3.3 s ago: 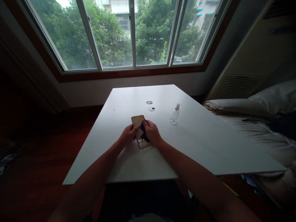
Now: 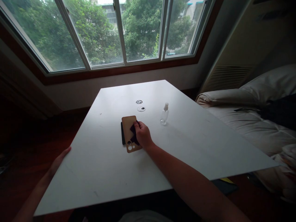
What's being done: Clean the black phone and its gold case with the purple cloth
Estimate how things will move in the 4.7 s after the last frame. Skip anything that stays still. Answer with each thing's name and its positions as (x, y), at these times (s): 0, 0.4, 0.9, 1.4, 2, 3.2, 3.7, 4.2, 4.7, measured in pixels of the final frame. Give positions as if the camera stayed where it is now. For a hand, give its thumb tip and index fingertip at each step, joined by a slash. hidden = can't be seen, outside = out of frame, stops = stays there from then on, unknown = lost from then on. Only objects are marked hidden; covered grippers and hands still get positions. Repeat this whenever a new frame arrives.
gold phone case: (132, 134) (132, 134) (128, 137) (125, 140) (124, 137) (124, 142) (126, 143) (118, 139) (125, 134)
purple cloth: (135, 133) (134, 134) (131, 138) (128, 141) (127, 139) (128, 142) (130, 138) (125, 142) (132, 130)
right hand: (135, 122)/(134, 128) (135, 122)/(134, 128) (133, 125)/(131, 130) (130, 127)/(128, 132) (128, 126)/(128, 131) (127, 130)/(127, 134) (130, 126)/(130, 129) (122, 139)/(122, 134) (129, 128)/(129, 124)

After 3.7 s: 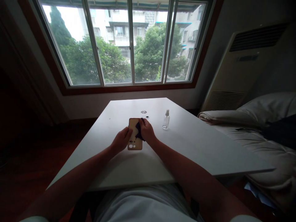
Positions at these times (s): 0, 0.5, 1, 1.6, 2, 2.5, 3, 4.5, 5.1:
gold phone case: (135, 134) (129, 130) (134, 127) (133, 127) (132, 128) (130, 128) (131, 123) (131, 127) (132, 127)
purple cloth: (139, 130) (134, 133) (141, 124) (137, 125) (137, 129) (136, 135) (137, 129) (137, 135) (136, 132)
left hand: (132, 131)/(131, 135) (125, 126)/(125, 130) (133, 133)/(132, 136) (132, 132)/(131, 135) (132, 135)/(132, 135) (132, 138)/(130, 139) (133, 134)/(131, 140) unknown
right hand: (140, 119)/(138, 124) (132, 130)/(132, 127) (138, 121)/(138, 120) (137, 122)/(138, 115) (136, 126)/(136, 122) (135, 133)/(134, 130) (136, 125)/(136, 121) (135, 133)/(133, 129) (135, 128)/(135, 126)

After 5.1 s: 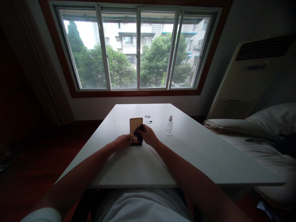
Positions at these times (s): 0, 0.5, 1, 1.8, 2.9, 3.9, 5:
gold phone case: (136, 130) (137, 130) (138, 130) (138, 130) (138, 131) (140, 130) (140, 135)
purple cloth: (139, 134) (142, 128) (141, 131) (143, 127) (143, 127) (142, 135) (143, 133)
right hand: (139, 131)/(138, 129) (142, 124)/(143, 120) (140, 128)/(141, 125) (143, 123)/(145, 118) (142, 124)/(143, 119) (141, 129)/(141, 129) (141, 131)/(141, 129)

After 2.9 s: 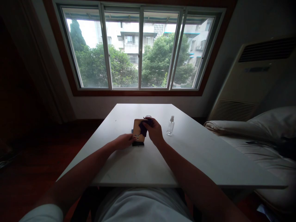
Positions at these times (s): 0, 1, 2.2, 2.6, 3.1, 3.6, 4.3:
gold phone case: (139, 131) (141, 130) (142, 135) (139, 137) stops
purple cloth: (144, 127) (143, 134) (144, 132) (142, 134) (139, 130) (137, 137) (139, 137)
right hand: (144, 123)/(145, 119) (142, 128)/(143, 129) (142, 130)/(142, 129) (141, 131)/(140, 129) (141, 131)/(139, 127) (136, 136)/(136, 136) (142, 135)/(139, 133)

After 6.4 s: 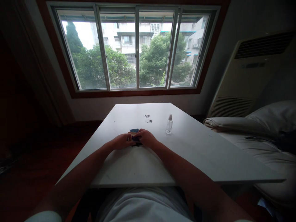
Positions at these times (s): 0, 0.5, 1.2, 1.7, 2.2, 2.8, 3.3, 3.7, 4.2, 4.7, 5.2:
purple cloth: (136, 138) (137, 138) (136, 138) (144, 130) (142, 134) (137, 136) (140, 137) (137, 138) (139, 136) (149, 129) (147, 133)
right hand: (140, 137)/(134, 136) (141, 137)/(136, 135) (139, 137)/(134, 136) (148, 130)/(144, 127) (144, 136)/(141, 134) (136, 138)/(134, 137) (140, 137)/(137, 136) (142, 138)/(135, 138) (142, 137)/(136, 137) (152, 130)/(149, 129) (149, 134)/(146, 132)

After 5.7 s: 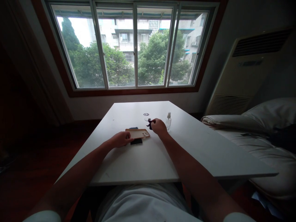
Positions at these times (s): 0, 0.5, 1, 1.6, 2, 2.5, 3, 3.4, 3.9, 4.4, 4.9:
gold phone case: (138, 134) (135, 125) (137, 125) (137, 127) (139, 126) (134, 139) (134, 137) (133, 132) (133, 132) (130, 124) (131, 127)
purple cloth: (151, 124) (155, 119) (154, 119) (146, 121) (150, 121) (141, 124) (140, 122) (142, 122) (140, 129) (135, 133) (137, 130)
left hand: (134, 139)/(129, 140) (132, 134)/(128, 135) (134, 135)/(130, 136) (134, 137)/(131, 137) (135, 139)/(134, 130) (135, 131)/(135, 132) (135, 129)/(133, 136) (132, 127)/(131, 134) (131, 130)/(129, 135) (127, 125)/(125, 131) (129, 126)/(125, 134)
right hand: (152, 123)/(152, 123) (158, 116)/(157, 115) (156, 116)/(154, 114) (145, 121)/(146, 118) (147, 120)/(148, 119) (143, 125)/(139, 120) (143, 124)/(139, 117) (143, 124)/(141, 122) (138, 129)/(138, 133) (133, 133)/(133, 136) (134, 129)/(136, 133)

